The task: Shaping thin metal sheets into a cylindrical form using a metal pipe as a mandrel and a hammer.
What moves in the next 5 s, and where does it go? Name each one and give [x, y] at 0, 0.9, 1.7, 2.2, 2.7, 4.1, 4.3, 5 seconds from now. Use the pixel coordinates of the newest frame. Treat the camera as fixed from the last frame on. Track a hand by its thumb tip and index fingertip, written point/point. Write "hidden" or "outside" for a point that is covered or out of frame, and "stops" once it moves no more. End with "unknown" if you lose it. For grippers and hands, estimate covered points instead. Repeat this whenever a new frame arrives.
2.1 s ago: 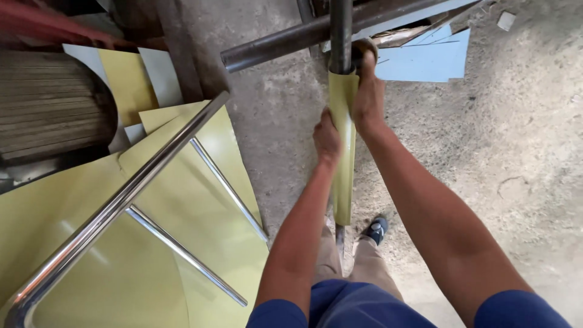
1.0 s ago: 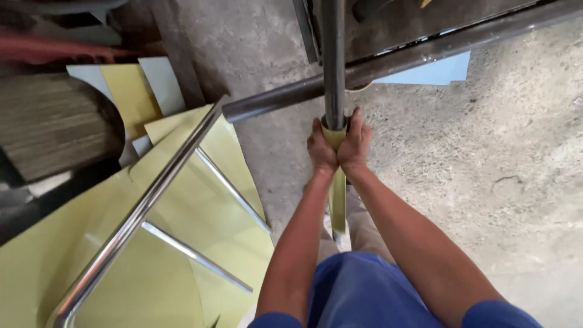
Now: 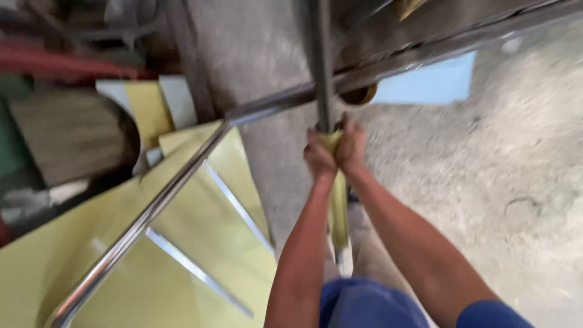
yellow rolled sheet-metal tube: [338, 190] [329, 153] [333, 143] [336, 137] [334, 128] [330, 142] [337, 140] [323, 135]
left hand: [310, 133]/[327, 135] [307, 107]/[322, 111] [308, 99]/[326, 110] [316, 95]/[325, 102] [329, 130]/[327, 128] [315, 127]/[321, 116] [320, 122]/[324, 114] [311, 150]/[324, 148]
right hand: [352, 115]/[339, 125] [325, 148]/[327, 143] [350, 135]/[335, 145] [331, 154]/[334, 147] [334, 146]/[335, 132] [350, 129]/[338, 142] [354, 158]/[335, 154] [335, 167]/[339, 160]

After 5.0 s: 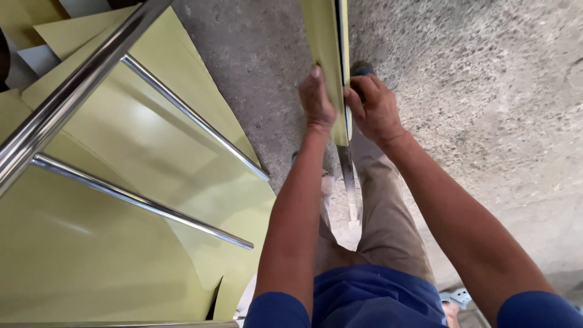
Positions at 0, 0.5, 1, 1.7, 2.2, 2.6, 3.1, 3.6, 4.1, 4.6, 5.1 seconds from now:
yellow rolled sheet-metal tube: [330, 50] [342, 45] [347, 49] [340, 55] [340, 50] [330, 42] [332, 44] [339, 47] [337, 33] [340, 47] [343, 72]
left hand: [314, 70]/[331, 73] [326, 63]/[343, 69] [336, 70]/[342, 63] [343, 64]/[334, 65] [335, 66]/[338, 60] [335, 60]/[330, 62] [328, 77]/[338, 76] [316, 61]/[345, 67] [316, 54]/[340, 57] [321, 55]/[343, 65] [315, 39]/[343, 51]
right hand: [345, 93]/[350, 86] [348, 87]/[346, 72] [358, 96]/[346, 73] [371, 74]/[347, 86] [374, 73]/[355, 90] [363, 63]/[347, 81] [358, 89]/[358, 79] [378, 55]/[355, 84] [372, 17]/[356, 58] [372, 32]/[358, 59] [375, 25]/[358, 64]

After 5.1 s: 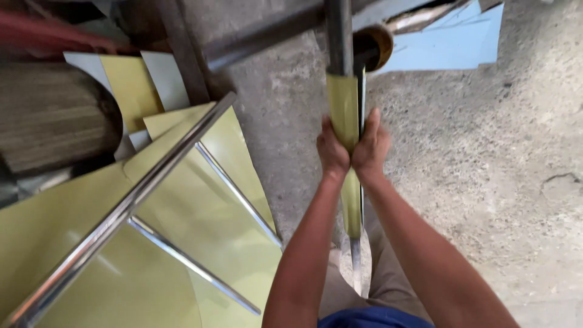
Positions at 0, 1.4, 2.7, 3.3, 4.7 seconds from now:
yellow rolled sheet-metal tube: [348, 146] [348, 195] outside hidden outside
long steel pipe: [341, 55] [341, 55] [402, 205] [416, 159] outside
left hand: [325, 119]/[347, 127] [322, 139]/[339, 143] unknown
right hand: [377, 113]/[361, 139] [367, 127]/[361, 126] [440, 161]/[382, 194] [422, 138]/[398, 163] outside

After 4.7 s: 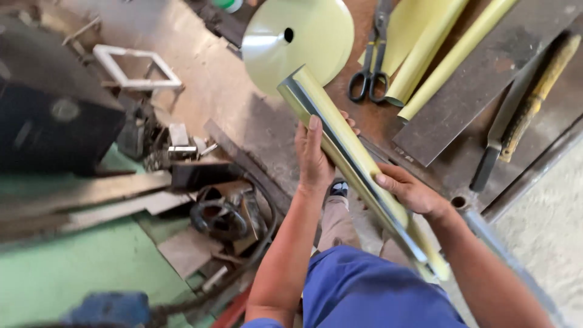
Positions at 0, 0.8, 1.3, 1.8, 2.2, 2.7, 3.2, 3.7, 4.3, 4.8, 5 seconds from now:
yellow rolled sheet-metal tube: [360, 169] [355, 159] [352, 118] [354, 114] [353, 113] [380, 153] [395, 177] [411, 188] [428, 194] [378, 158] [376, 155]
left hand: [315, 119]/[327, 108] [307, 86]/[349, 100] [315, 84]/[356, 97] [328, 80]/[364, 97] [318, 74]/[360, 93] [316, 53]/[308, 36] [301, 72]/[298, 65] [313, 105]/[319, 95] [326, 109]/[328, 98] [322, 74]/[366, 82] [333, 77]/[380, 88]
right hand: [377, 176]/[357, 168] [351, 175]/[375, 158] [357, 187]/[388, 170] [359, 184]/[385, 156] [350, 206]/[385, 161] [406, 271]/[428, 224] [481, 277]/[484, 253] [493, 279]/[494, 267] [504, 275]/[508, 257] [454, 222]/[476, 202] [377, 168]/[394, 143]

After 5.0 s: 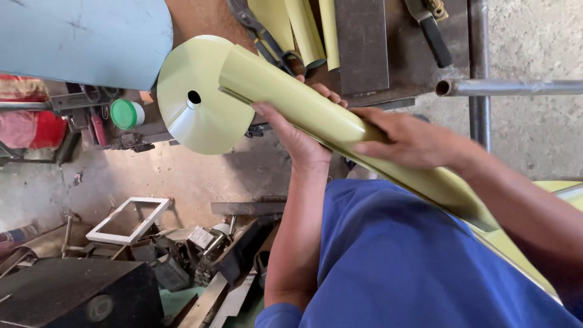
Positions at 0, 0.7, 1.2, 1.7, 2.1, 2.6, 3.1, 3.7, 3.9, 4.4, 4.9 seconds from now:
yellow rolled sheet-metal tube: [351, 137] [347, 133] [357, 141] [370, 156] [384, 168] [368, 177] [368, 182] [538, 292] [521, 300] [504, 227] [495, 224]
left hand: [252, 110]/[301, 80] [264, 105]/[299, 87] [242, 111]/[261, 74] [294, 173]/[293, 142] [318, 183]/[311, 156] [349, 214]/[340, 190] [357, 213]/[346, 193] [455, 196]/[441, 184] [465, 202]/[449, 193] [484, 141]/[488, 155] [473, 135]/[488, 149]
right hand: [362, 147]/[359, 108] [352, 151]/[353, 109] [348, 172]/[368, 123] [380, 188]/[385, 133] [388, 199]/[386, 149] [358, 212]/[355, 152] [362, 215]/[356, 159] [515, 234]/[524, 244] [496, 231]/[500, 250] [503, 179]/[497, 178] [513, 161]/[494, 162]

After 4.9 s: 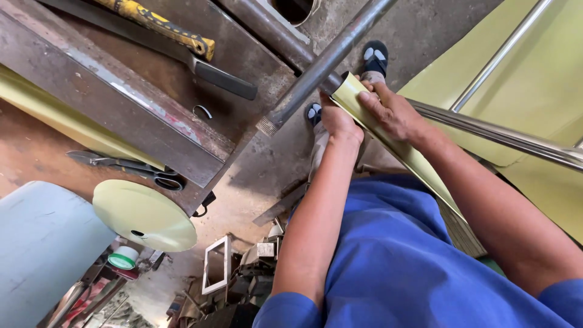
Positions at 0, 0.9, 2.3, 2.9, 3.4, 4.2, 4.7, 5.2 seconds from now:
yellow rolled sheet-metal tube: [408, 157] [400, 155] [493, 186] [372, 312] [279, 268] [260, 325] [279, 298] [307, 258]
long steel pipe: [335, 53] [335, 53] [335, 53] [335, 53] outside outside outside outside
left hand: [323, 83]/[350, 77] [320, 92]/[333, 84] [301, 142]/[313, 148] [283, 309]/[290, 274] [224, 325]/[222, 301] outside unknown
right hand: [362, 96]/[363, 89] [355, 88]/[364, 91] [475, 205]/[489, 191] [338, 313]/[353, 264] [384, 25]/outside outside outside outside

